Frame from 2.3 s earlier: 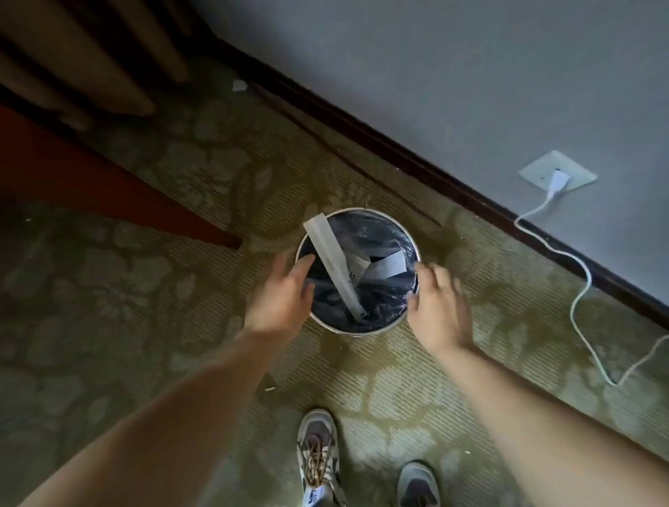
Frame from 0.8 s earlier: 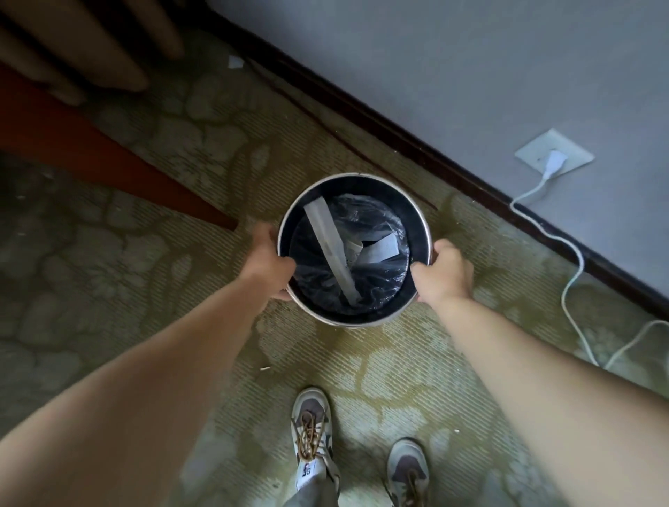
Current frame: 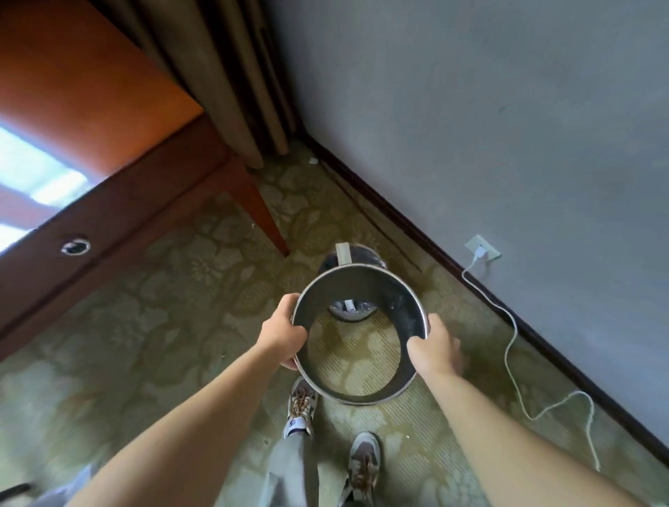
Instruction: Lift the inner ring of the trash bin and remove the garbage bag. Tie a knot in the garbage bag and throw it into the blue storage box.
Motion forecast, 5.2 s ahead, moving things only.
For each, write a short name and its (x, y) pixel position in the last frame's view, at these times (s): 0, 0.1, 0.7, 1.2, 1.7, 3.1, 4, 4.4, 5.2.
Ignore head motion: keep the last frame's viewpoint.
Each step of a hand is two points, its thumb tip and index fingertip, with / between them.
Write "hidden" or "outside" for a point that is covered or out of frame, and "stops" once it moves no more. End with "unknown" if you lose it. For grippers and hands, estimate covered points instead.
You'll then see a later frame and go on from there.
black bin sleeve with silver rim: (361, 333) (357, 360) (344, 362) (336, 353) stops
translucent garbage bag with paper waste: (352, 261) (352, 261) (352, 261) (352, 261) (347, 278) (343, 237) (374, 224) (349, 248) (321, 231)
left hand: (291, 336)/(308, 300) (289, 358)/(308, 324) (308, 365)/(313, 346) (307, 289)/(306, 290) (316, 284)/(318, 286) (308, 215)/(314, 221) (410, 145)/(384, 134) (416, 131)/(436, 105) (409, 37)/(450, 72)
right hand: (418, 340)/(418, 322) (411, 368)/(412, 350) (382, 382)/(381, 374) (389, 289)/(390, 294) (384, 304)/(382, 301) (397, 238)/(398, 241) (396, 92)/(379, 99) (401, 111)/(373, 106) (439, 53)/(439, 101)

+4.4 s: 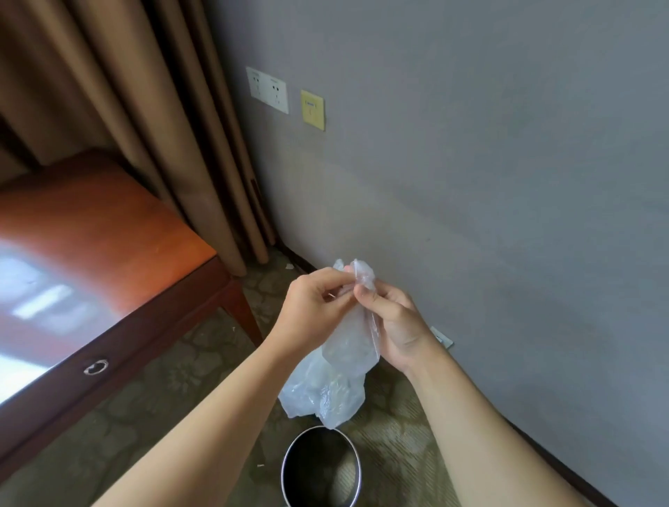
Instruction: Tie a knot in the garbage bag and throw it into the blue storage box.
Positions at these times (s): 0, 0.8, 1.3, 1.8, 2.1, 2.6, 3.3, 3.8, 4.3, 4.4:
translucent garbage bag with paper waste: (332, 366) (323, 362) (348, 312) (330, 298) (349, 289) (367, 320) (365, 327) (345, 336) (325, 360) (342, 350)
left hand: (362, 291)/(370, 280) (352, 265)/(371, 279) (346, 229)/(358, 245) (309, 224)/(312, 228) (270, 238)/(275, 247) (355, 262)/(339, 262) (369, 246)/(357, 225) (364, 231)/(367, 206) (357, 214)/(375, 194) (361, 202)/(373, 186)
right hand: (353, 285)/(338, 281) (364, 276)/(370, 284) (380, 249)/(368, 248) (388, 240)/(370, 236) (453, 236)/(435, 248) (425, 215)/(407, 222) (391, 261)/(363, 244) (417, 180)/(374, 190) (399, 239)/(389, 221) (392, 231)/(386, 211)

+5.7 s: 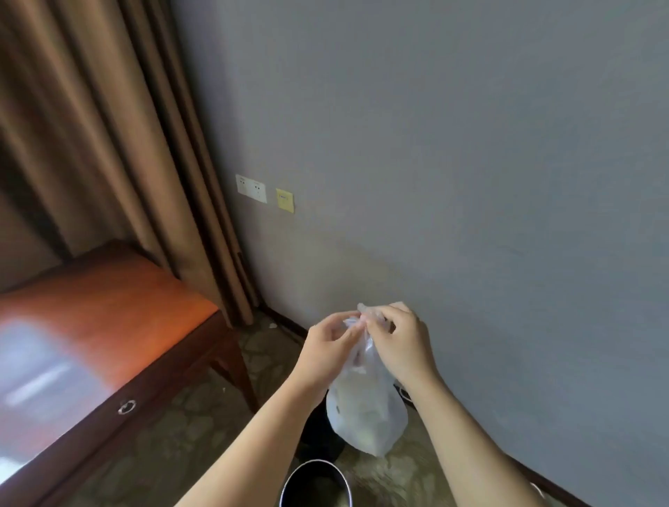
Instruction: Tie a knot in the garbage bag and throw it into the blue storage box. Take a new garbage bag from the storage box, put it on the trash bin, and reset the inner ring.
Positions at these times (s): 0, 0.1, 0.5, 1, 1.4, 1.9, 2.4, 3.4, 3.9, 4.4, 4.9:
translucent garbage bag with paper waste: (366, 397) (390, 415) outside hidden hidden outside stops
left hand: (362, 322)/(367, 317) (390, 337)/(404, 347) outside unknown
right hand: (362, 312)/(354, 323) (391, 330)/(385, 331) outside unknown

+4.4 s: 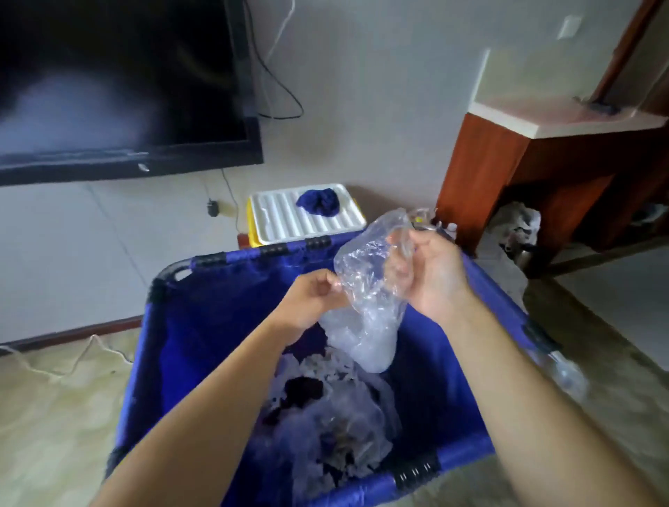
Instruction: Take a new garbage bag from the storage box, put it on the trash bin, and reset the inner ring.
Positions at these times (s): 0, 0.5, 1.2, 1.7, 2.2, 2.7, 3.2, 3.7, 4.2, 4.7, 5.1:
clear empty garbage bag: (368, 293) outside outside outside outside outside outside outside outside outside outside
left hand: (344, 303)/(341, 298) outside outside outside outside outside outside outside outside outside outside
right hand: (405, 235)/(392, 241) (45, 284)/(35, 274) outside outside outside outside outside outside outside outside outside

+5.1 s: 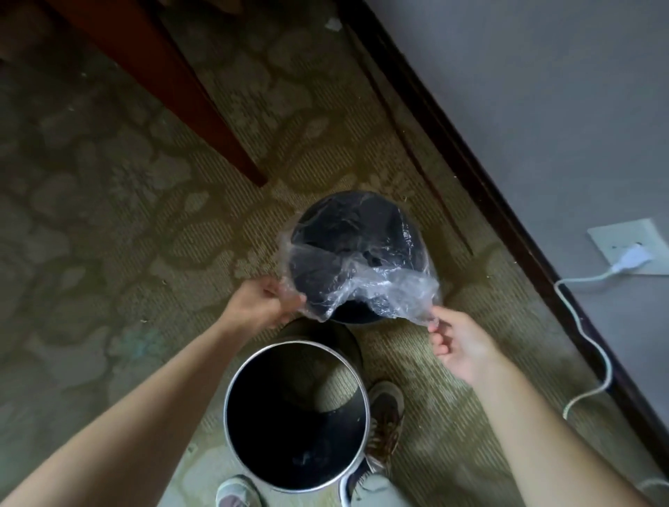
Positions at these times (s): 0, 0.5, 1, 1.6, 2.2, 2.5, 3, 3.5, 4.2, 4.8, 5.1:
black bin sleeve with silver rim: (297, 412) (297, 412) (297, 412) (300, 413) (255, 468) (266, 451) (383, 254) (360, 254) (362, 256) (325, 422) (325, 422)
left hand: (304, 295)/(294, 298) (286, 290)/(287, 289) (260, 377)/(259, 331) (239, 405)/(239, 382) (142, 438)/(151, 426) outside/(72, 351) (256, 207)/(283, 201) (277, 231)/(296, 224) (305, 255)/(300, 235) unknown
right hand: (424, 312)/(420, 318) (431, 305)/(427, 293) (396, 337)/(390, 358) (352, 430)/(367, 414) outside outside (505, 292)/(495, 295) (446, 276)/(438, 273) (377, 291)/(398, 268) unknown

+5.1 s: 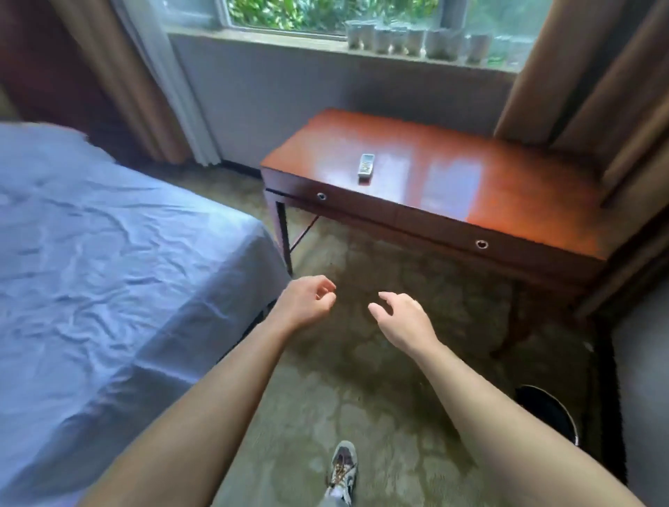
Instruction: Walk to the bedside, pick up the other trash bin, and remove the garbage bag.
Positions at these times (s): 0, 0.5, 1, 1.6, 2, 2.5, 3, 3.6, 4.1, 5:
left hand: (331, 297)/(334, 294) outside outside outside outside outside outside outside outside outside
right hand: (371, 304)/(379, 295) outside/(18, 401) outside outside outside outside outside outside outside outside

